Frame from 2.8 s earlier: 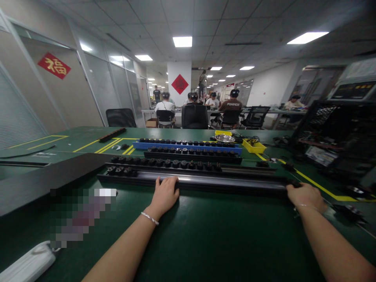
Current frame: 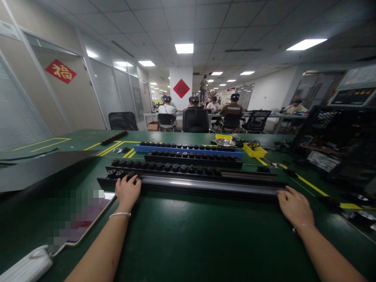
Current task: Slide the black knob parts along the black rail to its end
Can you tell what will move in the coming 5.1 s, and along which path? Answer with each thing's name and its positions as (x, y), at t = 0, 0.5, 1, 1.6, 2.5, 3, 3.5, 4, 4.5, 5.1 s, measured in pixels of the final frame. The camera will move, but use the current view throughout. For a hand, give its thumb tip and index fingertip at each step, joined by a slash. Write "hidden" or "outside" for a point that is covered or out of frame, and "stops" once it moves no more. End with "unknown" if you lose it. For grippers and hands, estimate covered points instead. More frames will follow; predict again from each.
black round knob: (132, 177) (135, 177) (137, 177) (140, 177) (145, 177) (148, 178) (149, 178) (151, 178) (153, 178) (155, 178)
left hand: (138, 180)/(136, 176) (140, 180)/(138, 176) (142, 181)/(141, 177) (145, 181)/(144, 178) (148, 182)/(149, 178) (151, 182)/(152, 178) (151, 182)/(152, 178) (154, 183)/(154, 179) (155, 183)/(156, 179) (158, 184)/(159, 179)

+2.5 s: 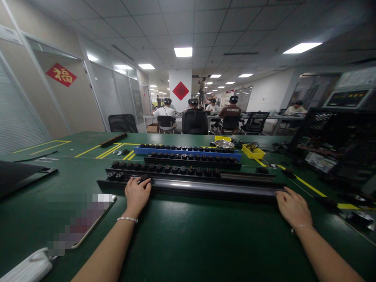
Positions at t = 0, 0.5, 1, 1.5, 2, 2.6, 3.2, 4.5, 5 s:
black round knob: (145, 179) (147, 180) (148, 180) (150, 180) (152, 180) (155, 180) (157, 180) (161, 180) (163, 180)
left hand: (148, 184)/(149, 180) (151, 184)/(151, 180) (151, 184)/(152, 180) (153, 184)/(154, 180) (155, 185)/(156, 180) (157, 186)/(158, 180) (159, 186)/(160, 181) (161, 187)/(163, 181) (163, 188)/(165, 181)

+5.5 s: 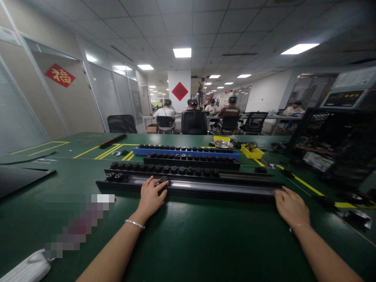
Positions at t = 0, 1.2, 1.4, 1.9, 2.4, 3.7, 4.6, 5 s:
black round knob: (164, 181) (170, 181) (173, 181) (179, 182) (188, 183) (195, 182) (201, 184) (205, 184)
left hand: (164, 190)/(166, 182) (170, 194)/(173, 183) (173, 195)/(175, 184) (181, 197)/(183, 185) (189, 199)/(191, 187) (184, 206)/(191, 188) stops
right hand: (277, 192)/(273, 194) (230, 201)/(225, 186) unknown

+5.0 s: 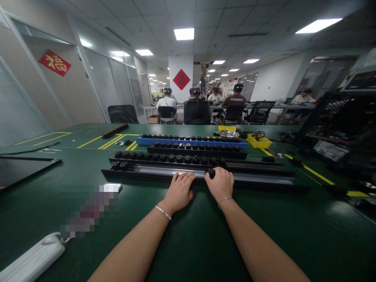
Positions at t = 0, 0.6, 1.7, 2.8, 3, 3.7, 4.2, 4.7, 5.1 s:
black round knob: (211, 173) (212, 173) (218, 173) (225, 173) (226, 174) (233, 175) (235, 175) (239, 175) (242, 175)
right hand: (209, 173)/(212, 171) (209, 173)/(213, 171) (216, 173)/(218, 174) (221, 174)/(224, 172) (223, 174)/(226, 173) (228, 175)/(231, 171) (231, 174)/(234, 172) (235, 175)/(237, 173) (239, 175)/(241, 173)

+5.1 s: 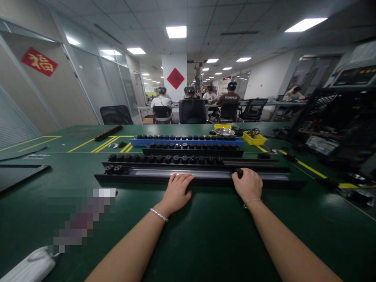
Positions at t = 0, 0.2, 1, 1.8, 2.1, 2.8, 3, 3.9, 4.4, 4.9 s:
black round knob: (239, 173) (240, 173) (243, 173) (249, 173) (250, 173) (258, 174) (258, 174) (265, 174) stops
right hand: (237, 173)/(238, 171) (237, 173)/(239, 171) (239, 173)/(243, 171) (245, 173)/(249, 171) (245, 173)/(249, 171) (252, 173)/(257, 171) (253, 173)/(257, 171) (259, 173)/(263, 171) stops

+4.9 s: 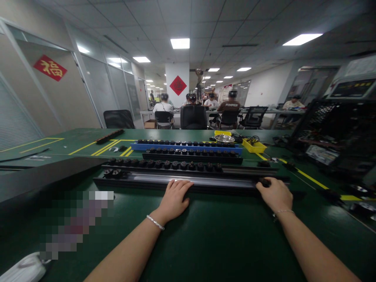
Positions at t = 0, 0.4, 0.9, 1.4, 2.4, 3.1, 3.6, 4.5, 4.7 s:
black round knob: (266, 183) (274, 183) (280, 184) (286, 185) (291, 186) (295, 185) (300, 184) (317, 190) hidden
right hand: (259, 182)/(263, 181) (267, 182)/(271, 181) (273, 183)/(279, 182) (278, 182)/(285, 183) (282, 182)/(291, 183) (285, 182)/(297, 182) (290, 182)/(305, 181) (306, 186)/(315, 189) unknown

